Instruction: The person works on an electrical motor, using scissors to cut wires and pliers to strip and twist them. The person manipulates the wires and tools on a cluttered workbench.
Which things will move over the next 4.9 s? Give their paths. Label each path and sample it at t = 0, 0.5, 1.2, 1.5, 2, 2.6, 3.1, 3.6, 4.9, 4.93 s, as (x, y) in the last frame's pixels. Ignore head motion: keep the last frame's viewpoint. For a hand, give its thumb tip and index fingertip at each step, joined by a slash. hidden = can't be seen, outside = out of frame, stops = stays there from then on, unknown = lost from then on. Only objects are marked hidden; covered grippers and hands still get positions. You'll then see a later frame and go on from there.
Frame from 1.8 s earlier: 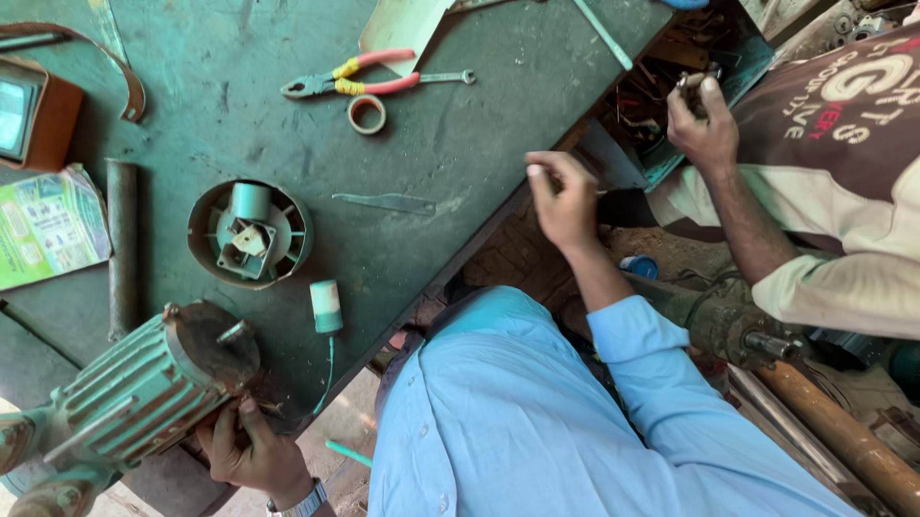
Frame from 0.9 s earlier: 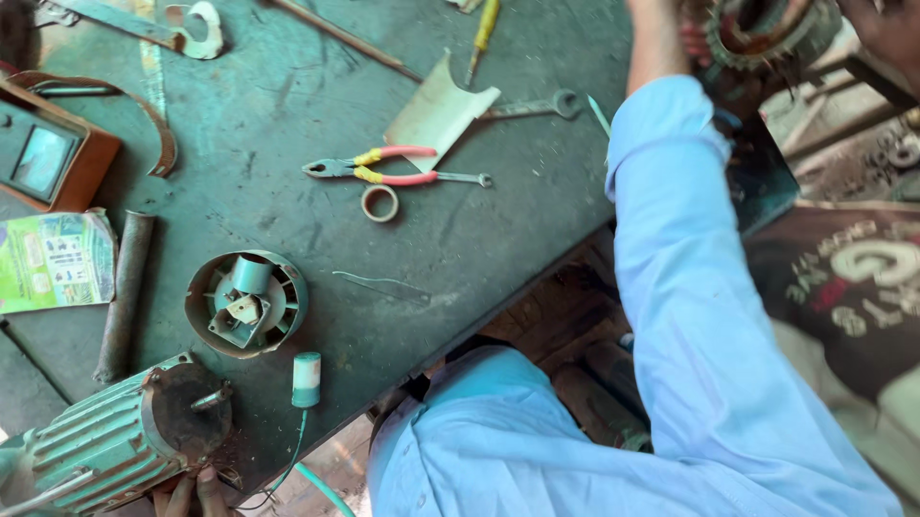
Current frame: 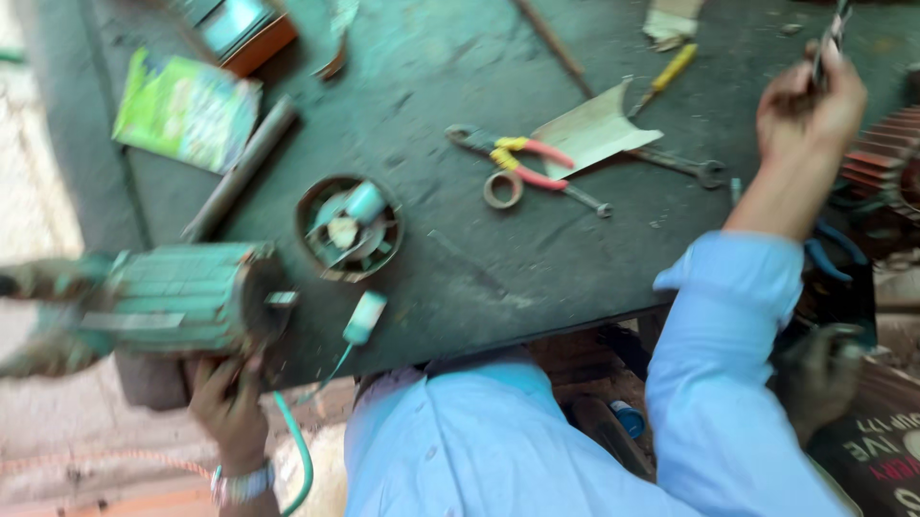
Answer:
large metal scissors: (831, 40) (544, 243) (598, 226) (588, 300) (362, 347) (358, 331) stops
bunch of thin motor lead wires: (256, 361) (299, 353) (299, 363) (316, 360) (298, 355) (320, 375) (324, 381) stops
left hand: (255, 359)/(247, 349) (288, 339)/(281, 331) (290, 356)/(293, 345) (303, 354)/(309, 344) (292, 361)/(303, 344) (296, 363)/(309, 346) (302, 368)/(314, 351) stops
right hand: (838, 38)/(825, 36) (508, 271)/(508, 283) (644, 248)/(635, 232) (597, 366)/(592, 342) (373, 368)/(382, 336) (375, 344)/(380, 326) (375, 340)/(378, 325) (378, 333)/(382, 325) (379, 346)/(386, 326) (379, 345)/(387, 325)

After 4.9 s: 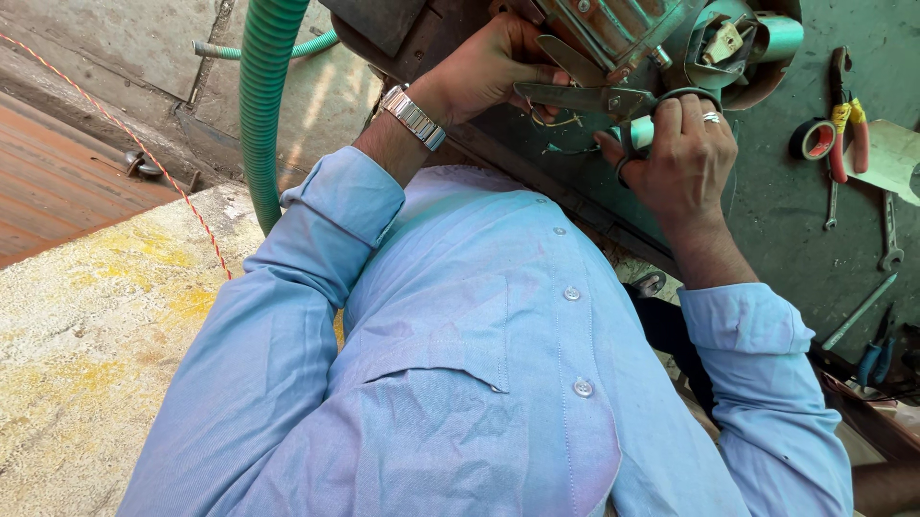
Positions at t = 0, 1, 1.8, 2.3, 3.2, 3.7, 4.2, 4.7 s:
large metal scissors: (615, 101) (616, 102) (615, 99) (615, 101) (762, 177) (742, 207) (731, 206) (745, 200)
bunch of thin motor lead wires: (556, 118) (563, 119) (563, 116) (564, 116) (580, 88) (583, 78) (569, 79) (573, 72)
left hand: (565, 82)/(577, 77) (570, 78)/(577, 79) (569, 78)/(580, 70) (572, 79)/(582, 73) (570, 78)/(577, 61) (574, 67)/(581, 50) (556, 79)/(572, 52) (561, 63)/(558, 50)
right hand: (604, 138)/(662, 129) (593, 146)/(664, 134) (596, 146)/(662, 136) (592, 149)/(662, 130) (705, 205)/(700, 207) (699, 233)/(710, 241) (693, 234)/(715, 244) (697, 227)/(709, 236)

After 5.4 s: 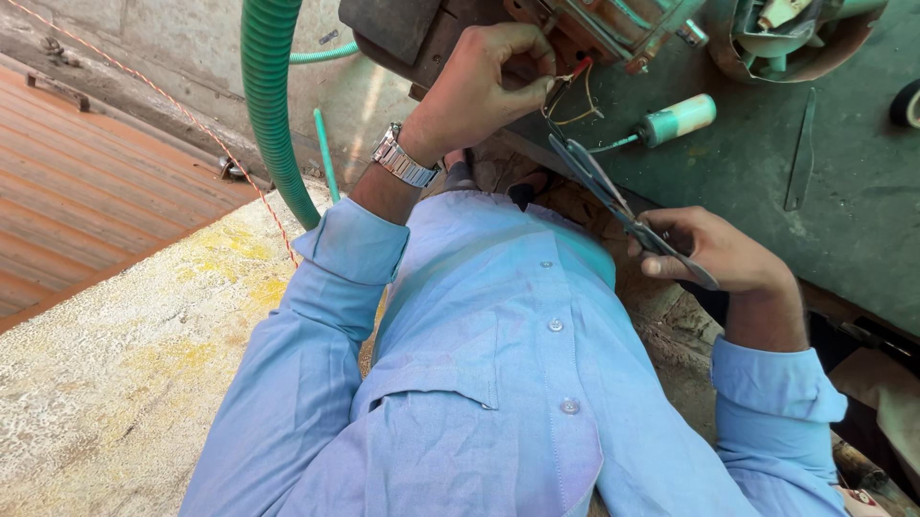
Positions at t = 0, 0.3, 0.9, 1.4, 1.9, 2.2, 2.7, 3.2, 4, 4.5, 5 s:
large metal scissors: (625, 217) (595, 210) (666, 193) (626, 169) (608, 157) (600, 152) (603, 149) (607, 149) (638, 158) (638, 127) (637, 125)
bunch of thin motor lead wires: (574, 92) (581, 91) (593, 90) (595, 83) (586, 87) (582, 85) (584, 82) (590, 85) (594, 95) (585, 90) (578, 92)
left hand: (548, 87)/(545, 73) (552, 87)/(547, 68) (572, 79)/(560, 70) (577, 79)/(571, 62) (559, 89)/(549, 37) (564, 95)/(549, 43) (566, 97)/(536, 16) (568, 94)/(544, 15) (575, 96)/(557, 35) (576, 90)/(557, 12) (572, 92)/(542, 6)
right hand: (641, 274)/(629, 254) (612, 260)/(596, 253) (724, 260)/(669, 260) (706, 200)/(653, 242) (698, 175)/(632, 232) (697, 167)/(620, 228) (690, 167)/(625, 221) (695, 172)/(630, 221) (672, 228)/(639, 223) (596, 197)/(669, 164) (596, 188)/(673, 167)

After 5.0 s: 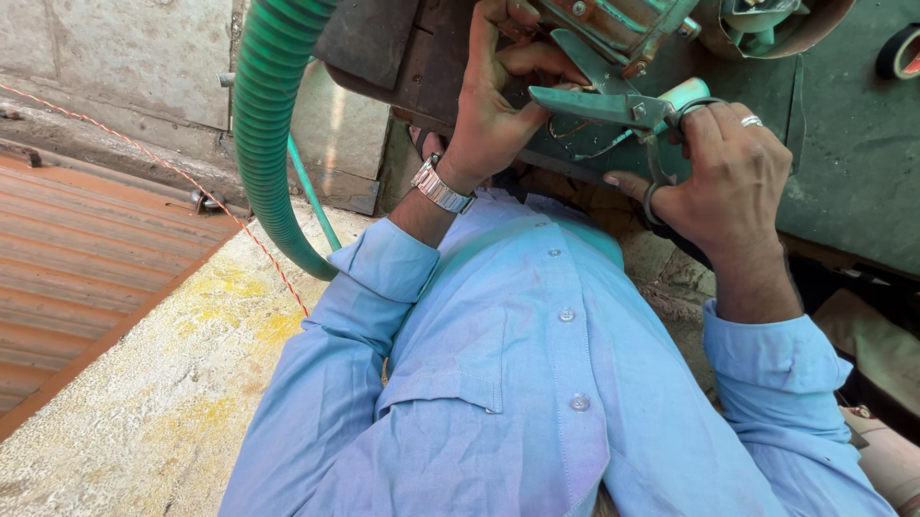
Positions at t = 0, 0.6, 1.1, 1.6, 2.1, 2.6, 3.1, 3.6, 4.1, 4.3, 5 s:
large metal scissors: (640, 111) (643, 109) (644, 111) (646, 105) (649, 104) (648, 108) (646, 110) (648, 101) (723, 113) (841, 140) (868, 175)
bunch of thin motor lead wires: (574, 89) (570, 126) (582, 93) (576, 123) (579, 120) (579, 123) (578, 122) (577, 117) (592, 98) (601, 88) (579, 92)
left hand: (566, 88)/(524, 6) (569, 91)/outside (577, 95)/(533, 13) (573, 92)/(536, 16) (570, 91)/(541, 11) (572, 92)/(538, 8) (573, 89)/(539, 7) (572, 91)/(538, 10) (576, 94)/(542, 27) (568, 95)/(557, 48) (567, 94)/(559, 83)
right hand: (604, 181)/(682, 151) (621, 180)/(690, 141) (614, 185)/(693, 138) (620, 187)/(695, 137) (622, 187)/(696, 135) (622, 191)/(699, 145) (622, 194)/(698, 149) (629, 189)/(707, 146) (659, 186)/(717, 163) (757, 186)/(786, 204) (810, 233)/(850, 223)

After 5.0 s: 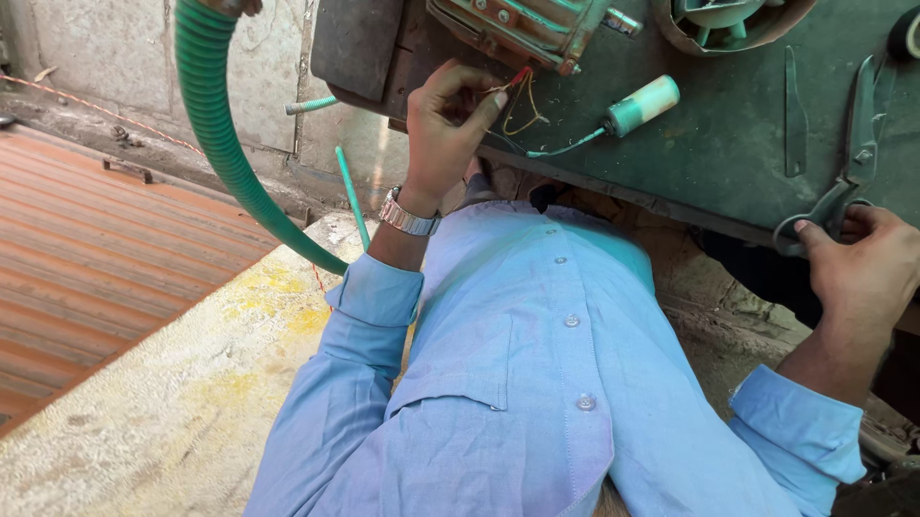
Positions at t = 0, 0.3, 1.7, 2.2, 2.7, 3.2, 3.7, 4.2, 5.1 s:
large metal scissors: (860, 161) (828, 162) stops
white and teal cylindrical capacitor: (643, 106) (643, 106) (641, 165) (675, 149) stops
bunch of thin motor lead wires: (517, 95) (489, 97) (514, 99) (511, 98) (516, 96) (521, 100) (508, 101) (491, 121) (497, 118)
left hand: (506, 97)/(498, 89) (472, 100)/(461, 92) (481, 103)/(471, 102) (491, 110)/(483, 101) (495, 118)/(477, 98) (493, 123)/(492, 113) (485, 123)/(499, 114) (494, 126)/(504, 110) (492, 116)/(500, 108)
right hand: (808, 228)/(854, 216) (797, 180)/(825, 161) (509, 125)/(507, 114) (532, 121)/(539, 126) (612, 127)/(602, 116) (531, 177)/(533, 168) (511, 178)/(496, 169) (502, 118)/(491, 110) (513, 109)/(505, 104)

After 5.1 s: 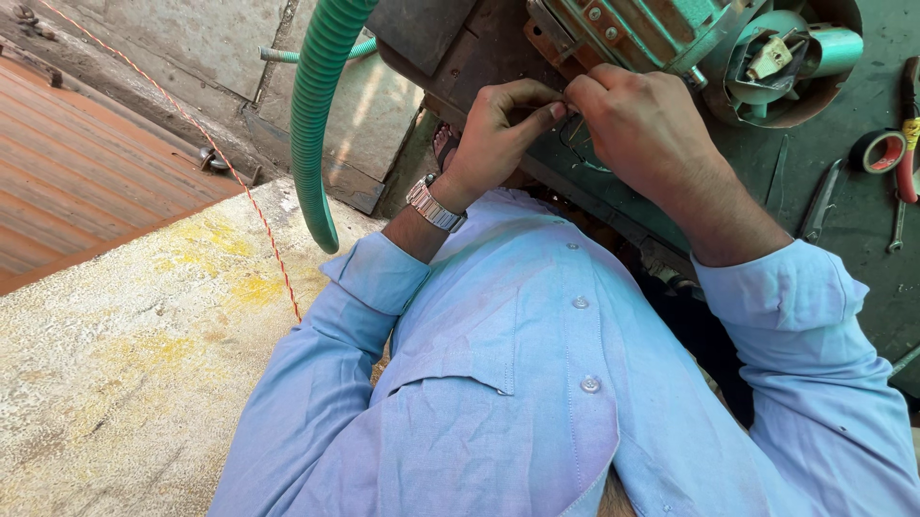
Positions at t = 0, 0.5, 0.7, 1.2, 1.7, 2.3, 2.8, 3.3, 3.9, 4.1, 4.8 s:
left hand: (561, 110)/(567, 106) (567, 112)/(569, 106) (569, 117)/(565, 107) (567, 116)/(559, 109) (566, 116)/(563, 109) (569, 120)/(567, 104) (560, 119)/(556, 109) (567, 117)/(567, 110) (568, 117)/(570, 112) (569, 118)/(568, 112) (568, 137)/(576, 111)
right hand: (588, 109)/(585, 101) (584, 106)/(579, 96) (592, 105)/(586, 97) (579, 97)/(581, 86) (592, 98)/(580, 86) (583, 96)/(584, 87) (580, 92)/(583, 85) (581, 111)/(594, 101) (575, 119)/(585, 106) (579, 120)/(580, 110) (596, 126)/(595, 110)

